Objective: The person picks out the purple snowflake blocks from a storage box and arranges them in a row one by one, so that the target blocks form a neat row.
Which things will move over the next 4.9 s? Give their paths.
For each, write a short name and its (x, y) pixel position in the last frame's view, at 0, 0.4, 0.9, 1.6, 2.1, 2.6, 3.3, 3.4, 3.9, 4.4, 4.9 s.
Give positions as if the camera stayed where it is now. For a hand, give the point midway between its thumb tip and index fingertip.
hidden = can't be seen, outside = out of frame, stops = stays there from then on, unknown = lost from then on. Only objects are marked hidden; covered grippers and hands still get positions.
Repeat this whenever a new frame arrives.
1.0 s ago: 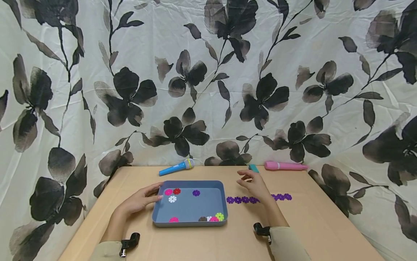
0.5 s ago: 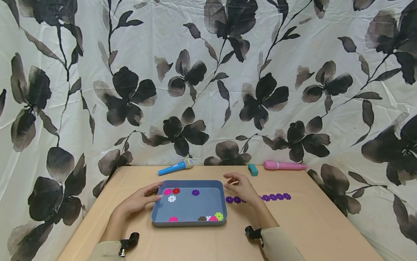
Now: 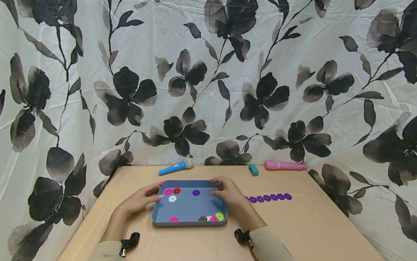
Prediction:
purple snowflake block: (196, 192) (196, 192) (196, 192) (199, 197) (200, 196) (201, 192) (216, 184) (219, 181) (239, 178) (254, 176) (268, 177)
right hand: (209, 188) (204, 190) (195, 193) (196, 199) (196, 200) (198, 193) (214, 184) (217, 183) (238, 178) (254, 176) (269, 177)

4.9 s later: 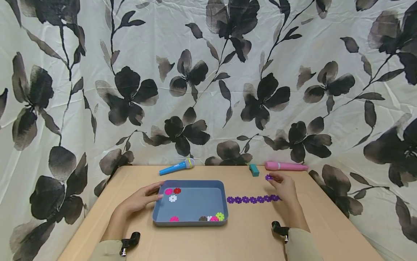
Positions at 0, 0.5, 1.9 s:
purple snowflake block: (268, 177) (281, 181) (295, 196)
right hand: (270, 177) (283, 181) (298, 194)

